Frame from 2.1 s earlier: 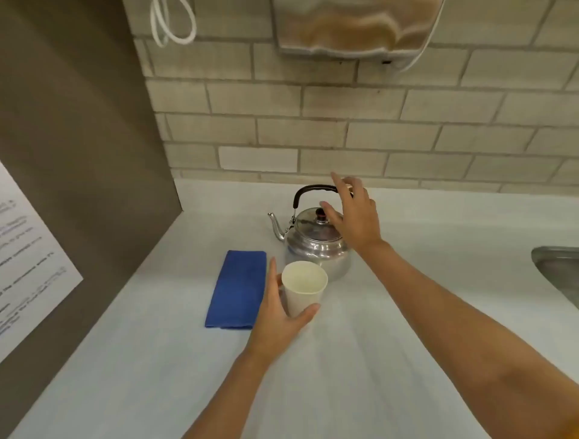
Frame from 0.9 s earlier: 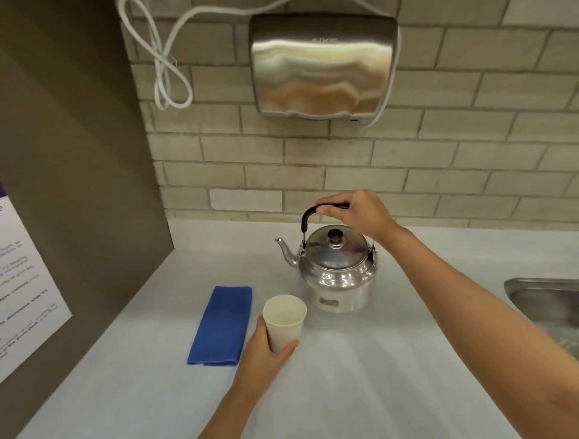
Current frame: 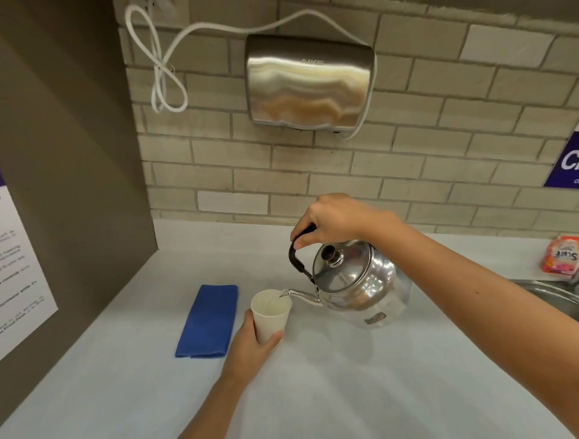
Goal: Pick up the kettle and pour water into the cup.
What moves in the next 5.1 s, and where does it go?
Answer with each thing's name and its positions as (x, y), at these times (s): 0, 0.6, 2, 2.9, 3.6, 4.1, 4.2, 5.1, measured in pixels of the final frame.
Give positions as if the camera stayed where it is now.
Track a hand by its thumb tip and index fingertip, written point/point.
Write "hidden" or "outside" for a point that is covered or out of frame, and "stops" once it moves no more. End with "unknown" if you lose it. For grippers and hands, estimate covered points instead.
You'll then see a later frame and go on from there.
silver kettle with black handle: (359, 281) (357, 281) (358, 281) (356, 282) (358, 281) (359, 282) (357, 279) (288, 273)
right hand: (292, 244)/(289, 238) (287, 245)/(284, 240) (284, 246)/(283, 241) (281, 247)/(281, 241) (283, 247)/(282, 241) (296, 239)/(294, 234) (310, 230)/(305, 225) (278, 226)/(277, 224)

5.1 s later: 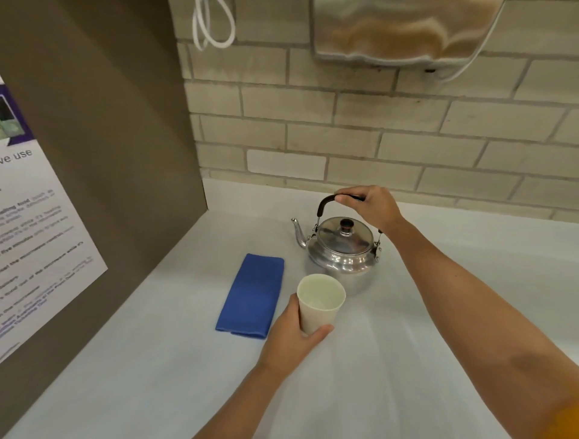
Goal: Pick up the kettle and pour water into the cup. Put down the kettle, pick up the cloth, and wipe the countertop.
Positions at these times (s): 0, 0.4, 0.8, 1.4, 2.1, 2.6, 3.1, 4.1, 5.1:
folded blue cloth: (252, 295) (252, 295) (256, 294) (207, 344) (344, 408) (379, 379) (438, 341) (404, 371) (215, 355)
left hand: (336, 326)/(314, 289) (321, 335)/(306, 288) (263, 275)/(261, 255) (222, 331)/(215, 301) (369, 393)/(329, 355) (400, 361)/(375, 327) (461, 334)/(441, 306) (429, 355)/(390, 322) (228, 340)/(207, 315)
right hand: (336, 198)/(335, 195) (366, 191)/(366, 172) (381, 336)/(380, 313) (383, 350)/(381, 330) (456, 360)/(450, 333) (478, 344)/(466, 323) (486, 321)/(479, 299) (431, 326)/(424, 303) (388, 325)/(384, 309)

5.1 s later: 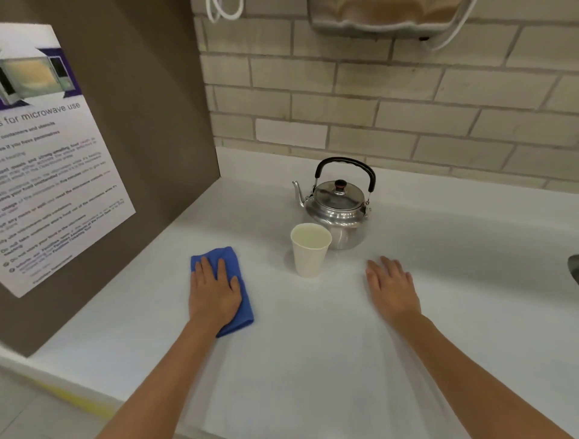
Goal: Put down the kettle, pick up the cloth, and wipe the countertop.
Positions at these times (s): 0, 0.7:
folded blue cloth: (222, 291) (252, 246)
left hand: (232, 275)/(216, 256) (265, 237)/(264, 220)
right hand: (370, 271)/(369, 260) (364, 256)/(365, 247)

